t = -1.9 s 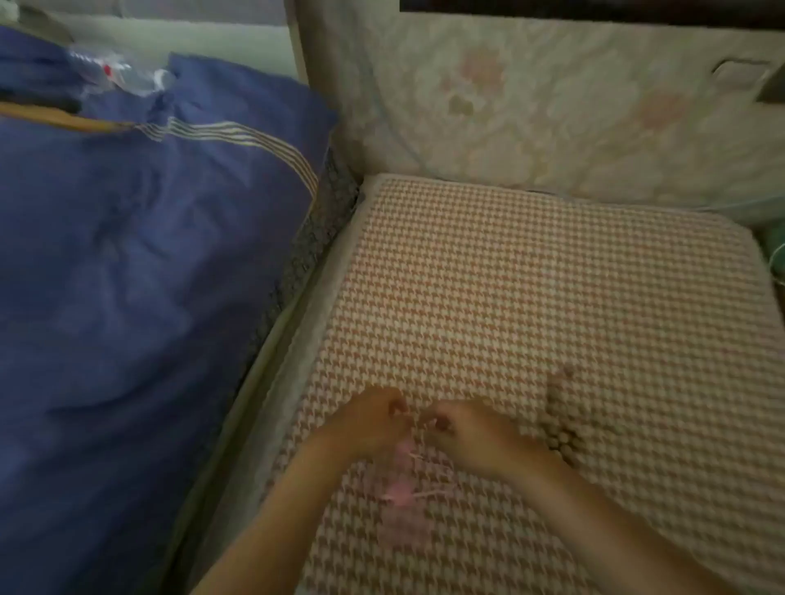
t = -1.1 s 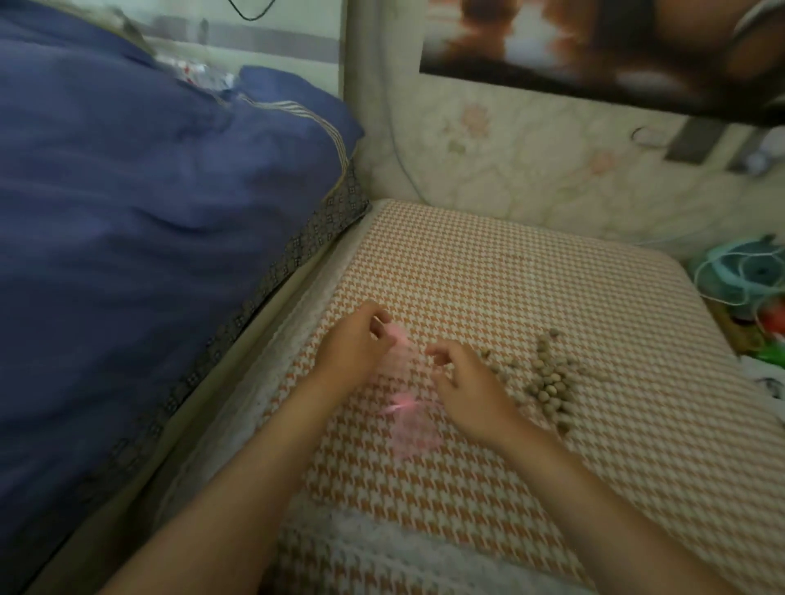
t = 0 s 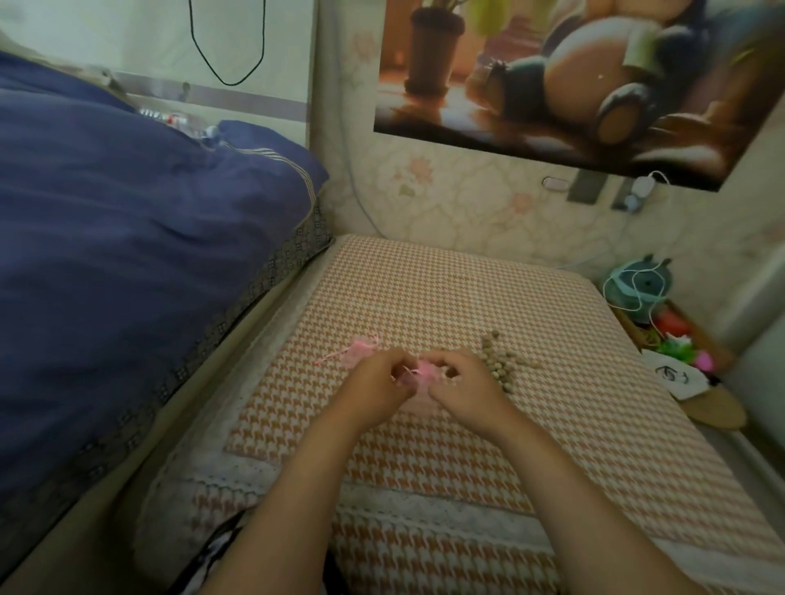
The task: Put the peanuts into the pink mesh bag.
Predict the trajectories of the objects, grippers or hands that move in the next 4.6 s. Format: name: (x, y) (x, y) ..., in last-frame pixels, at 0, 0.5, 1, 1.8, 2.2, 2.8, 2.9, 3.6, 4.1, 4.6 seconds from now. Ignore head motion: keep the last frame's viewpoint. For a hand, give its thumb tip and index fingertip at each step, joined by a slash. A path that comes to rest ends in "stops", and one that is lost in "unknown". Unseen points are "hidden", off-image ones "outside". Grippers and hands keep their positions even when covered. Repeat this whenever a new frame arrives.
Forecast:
pink mesh drawstring bag: (422, 386) (424, 401) (437, 391) (440, 396) (438, 407) (442, 423) (445, 433) (483, 434) (470, 442) (457, 386)
left hand: (415, 378)/(416, 368) (411, 387)/(422, 386) (442, 374)/(431, 373) (428, 376)/(436, 381) (422, 375)/(439, 383) (448, 392)/(449, 394) (452, 399)/(451, 404) (487, 407)/(478, 417) (481, 394)/(462, 423) (453, 364)/(460, 366)
right hand: (423, 375)/(416, 359) (441, 388)/(431, 391) (439, 379)/(437, 376) (454, 380)/(431, 385) (448, 394)/(451, 398) (443, 403)/(454, 400) (446, 412)/(456, 410) (477, 412)/(488, 416) (480, 427)/(485, 421) (506, 371)/(492, 361)

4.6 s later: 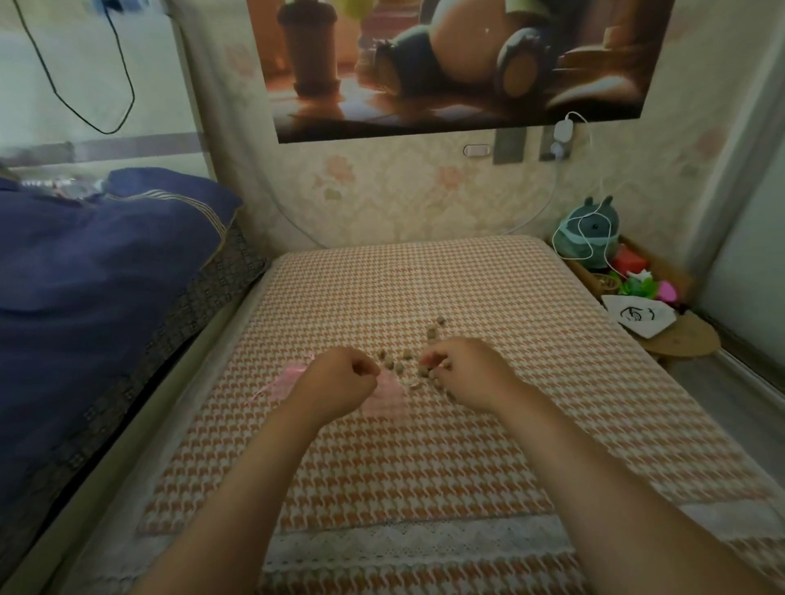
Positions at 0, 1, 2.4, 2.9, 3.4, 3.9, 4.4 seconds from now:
pink mesh drawstring bag: (385, 394) (386, 392) (379, 386) (352, 376) (353, 374) (354, 384) (351, 384)
left hand: (372, 373)/(381, 373) (379, 364)/(389, 365) (370, 361)/(379, 356) (338, 360)/(343, 355) (351, 356)/(357, 354) (353, 370)/(360, 356) (347, 373)/(359, 359)
right hand: (433, 365)/(418, 357) (377, 362)/(374, 361) (374, 360)/(369, 350) (385, 346)/(375, 337) (379, 356)/(378, 362) (367, 334)/(365, 327) (347, 359)/(344, 362)

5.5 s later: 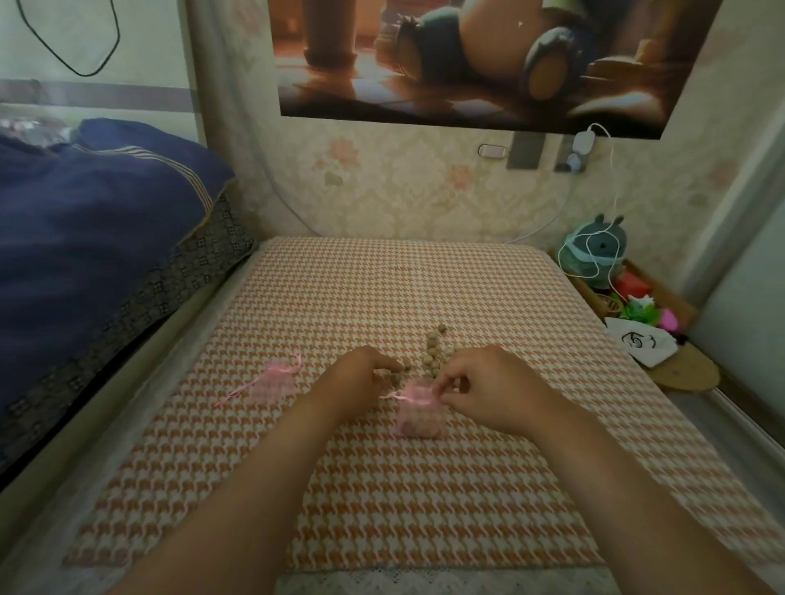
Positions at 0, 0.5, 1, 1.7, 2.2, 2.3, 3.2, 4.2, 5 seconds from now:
left hand: (384, 379)/(401, 369) (406, 363)/(406, 356) (431, 385)/(429, 383) (420, 380)/(425, 382) (383, 338)/(396, 335) (372, 348)/(391, 342) (426, 368)/(425, 363) (399, 370)/(414, 356) (429, 382)/(425, 380)
right hand: (435, 394)/(431, 393) (430, 394)/(424, 393) (431, 395)/(428, 394) (424, 379)/(444, 405) (434, 385)/(420, 382) (434, 382)/(420, 384) (437, 385)/(424, 388) (436, 384)/(422, 390) (439, 397)/(427, 396)

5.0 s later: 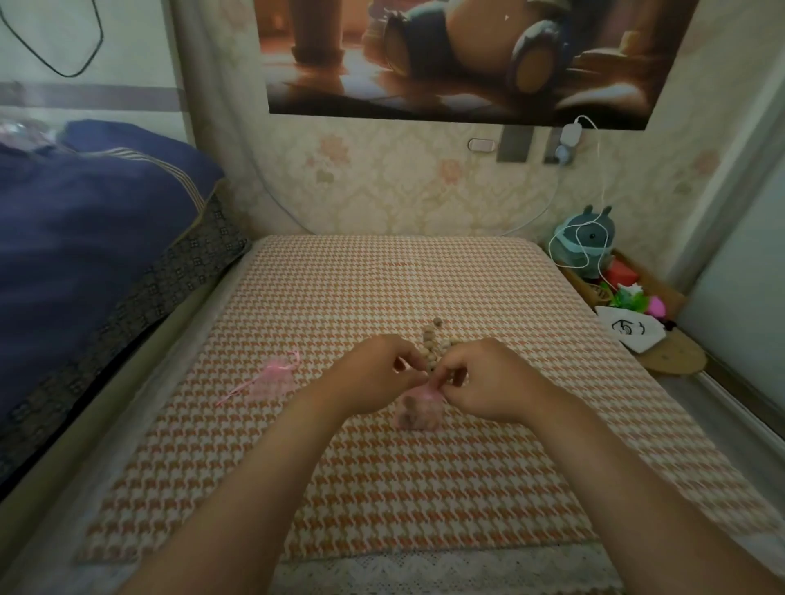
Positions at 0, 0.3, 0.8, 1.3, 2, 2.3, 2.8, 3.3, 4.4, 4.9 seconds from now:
pink mesh drawstring bag: (420, 406) (420, 403) (415, 398) (411, 402) (408, 402) (410, 400) (403, 394) stops
left hand: (427, 373)/(424, 372) (416, 362)/(402, 380) (400, 373)/(416, 378) (414, 379)/(420, 366) (401, 376)/(414, 372) (410, 375)/(415, 369) (406, 374)/(407, 369) (409, 371)/(411, 364) (399, 366)/(399, 360) (402, 369)/(403, 359)
right hand: (438, 387)/(426, 387) (440, 380)/(427, 379) (457, 378)/(447, 375) (438, 354)/(435, 346) (421, 373)/(408, 378) (433, 373)/(416, 380) (447, 381)/(438, 376) (444, 367)/(442, 365) (432, 368)/(422, 364) (425, 362)/(427, 357)

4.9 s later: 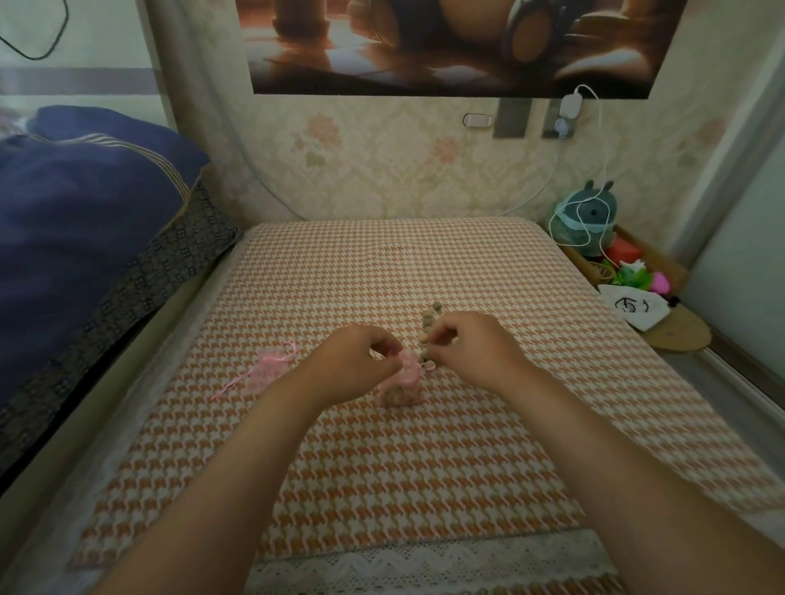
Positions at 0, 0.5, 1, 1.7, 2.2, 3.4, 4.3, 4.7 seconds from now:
pink mesh drawstring bag: (400, 382) (399, 386) (399, 381) (399, 381) (398, 384) (452, 374) stops
left hand: (401, 357)/(402, 347) (398, 361)/(405, 354) (395, 349)/(399, 341) (399, 362)/(403, 347) (401, 362)/(403, 350) (418, 360)/(425, 355) (461, 352)/(464, 348) (425, 328)/(436, 325)
right hand: (426, 348)/(428, 343) (394, 355)/(392, 350) (433, 359)/(424, 356) (429, 353)/(425, 352) (391, 356)/(394, 354) (467, 338)/(476, 369) (475, 349)/(466, 365) (476, 347)/(453, 358)

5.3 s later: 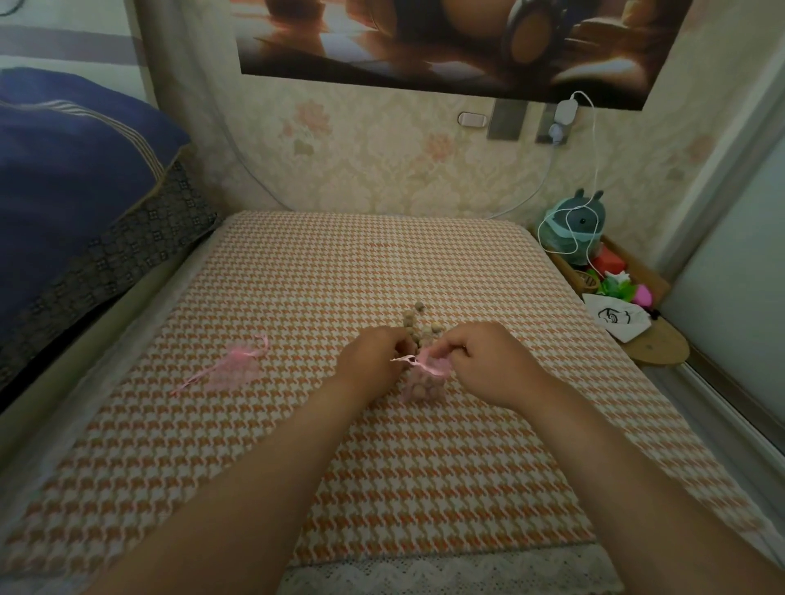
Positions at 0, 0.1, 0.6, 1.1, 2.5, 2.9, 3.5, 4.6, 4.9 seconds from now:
pink mesh drawstring bag: (426, 379) (427, 378) (430, 378) (430, 377) (372, 378) (371, 381) (377, 376) stops
left hand: (401, 360)/(411, 359) (402, 354)/(407, 346) (443, 337)/(445, 329) (437, 344)/(429, 359) (372, 351)/(381, 338) (374, 346)/(384, 337) (373, 344)/(381, 336) (382, 383)/(377, 330) (392, 391)/(386, 373)
right hand: (453, 350)/(424, 354) (456, 348)/(425, 353) (461, 347)/(436, 355) (462, 348)/(436, 346) (399, 332)/(397, 322) (370, 341)/(368, 334) (411, 355)/(407, 352) (386, 363)/(381, 358) (381, 359)/(378, 359)

